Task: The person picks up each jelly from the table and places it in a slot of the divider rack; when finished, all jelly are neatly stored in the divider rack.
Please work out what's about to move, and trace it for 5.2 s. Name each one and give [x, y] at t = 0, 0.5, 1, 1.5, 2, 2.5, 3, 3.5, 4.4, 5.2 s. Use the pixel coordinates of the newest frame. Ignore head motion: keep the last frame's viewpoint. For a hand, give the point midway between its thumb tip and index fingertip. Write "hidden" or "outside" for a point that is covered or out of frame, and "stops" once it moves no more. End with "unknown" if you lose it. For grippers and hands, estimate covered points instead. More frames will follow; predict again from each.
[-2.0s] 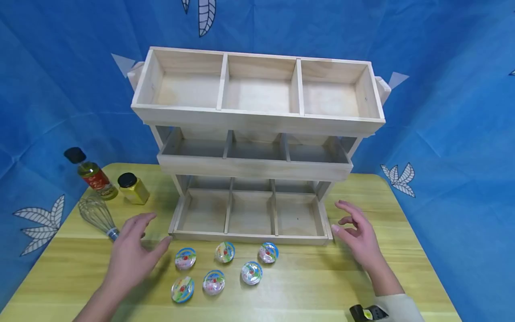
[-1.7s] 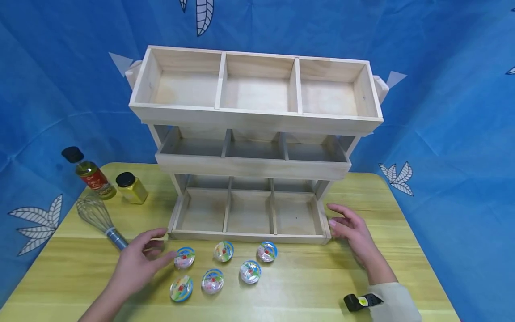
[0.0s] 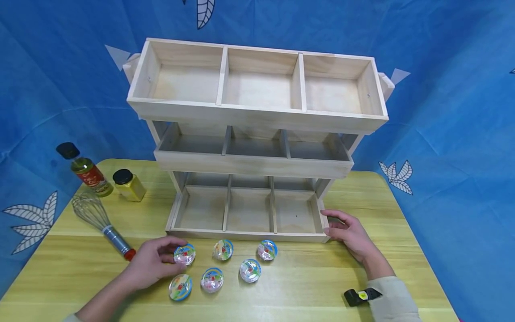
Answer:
pink jelly cup: [184, 255] [184, 252] [185, 237] [194, 211] [205, 195] [213, 190] [216, 195] [217, 199] stops
left hand: [189, 254] [189, 253] [189, 236] [197, 211] [208, 195] [216, 191] [219, 196] [221, 200] [213, 198] [198, 231]

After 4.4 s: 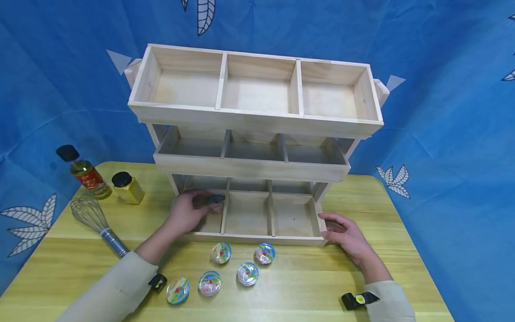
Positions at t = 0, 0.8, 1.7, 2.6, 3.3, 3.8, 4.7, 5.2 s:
yellow jelly cup: [178, 291] [178, 291] [178, 291] [178, 290] [185, 274] [194, 241] [209, 215] [212, 220]
left hand: [211, 201] [196, 233] [193, 281] [187, 292] [193, 275] [203, 242] [216, 216] [218, 220]

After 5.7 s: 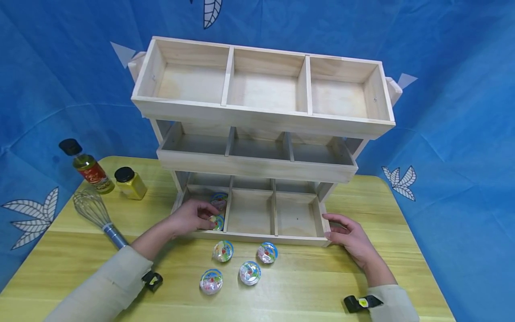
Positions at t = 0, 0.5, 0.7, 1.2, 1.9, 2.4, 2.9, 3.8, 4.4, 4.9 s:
pink jelly cup: [212, 282] [212, 282] [212, 282] [212, 282] [211, 282] [211, 282] [216, 279] [252, 225] [262, 202] [265, 199]
left hand: [219, 220] [215, 216] [213, 215] [212, 252] [217, 280] [217, 284] [223, 279] [257, 226] [267, 202] [269, 201]

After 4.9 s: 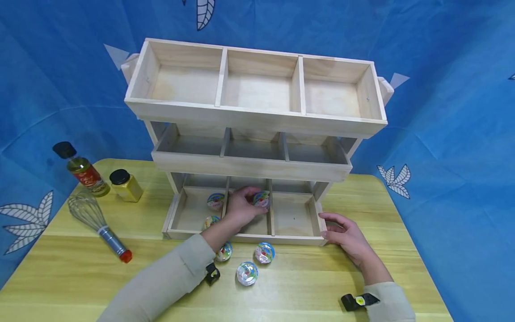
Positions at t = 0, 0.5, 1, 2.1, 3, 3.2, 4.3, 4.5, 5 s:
left hand: [266, 201] [265, 204] [265, 205] [239, 209] [213, 246] [213, 252] [234, 258] stops

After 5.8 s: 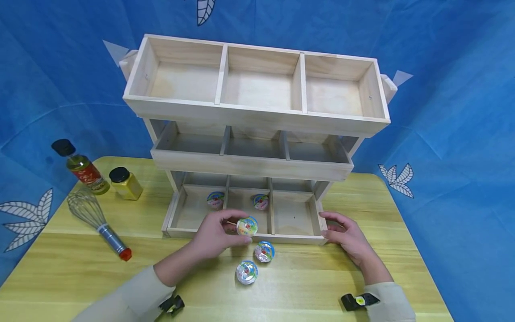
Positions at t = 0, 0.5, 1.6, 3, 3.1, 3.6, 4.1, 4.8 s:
yellow jelly cup: [247, 226] [254, 216] [262, 224] stops
white jelly cup: [246, 272] [246, 272] [246, 272] [246, 272] [246, 272] [247, 273] [249, 274] [278, 257]
left hand: [251, 227] [260, 216] [265, 221] [252, 262] [252, 267] [250, 275] [253, 277] [281, 259]

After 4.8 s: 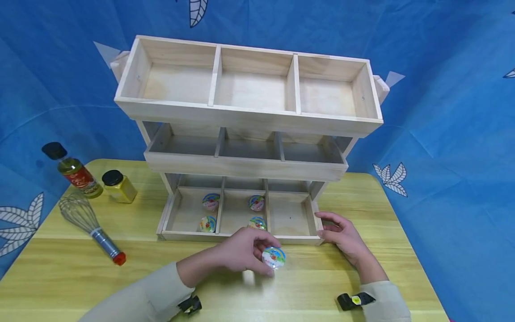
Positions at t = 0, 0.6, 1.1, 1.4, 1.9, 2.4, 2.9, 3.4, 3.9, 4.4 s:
white jelly cup: [274, 258] [293, 215] [300, 201] stops
left hand: [277, 260] [299, 216] [305, 201] [304, 202] [305, 205] [303, 206] [291, 208] [275, 220] [256, 247] [261, 256]

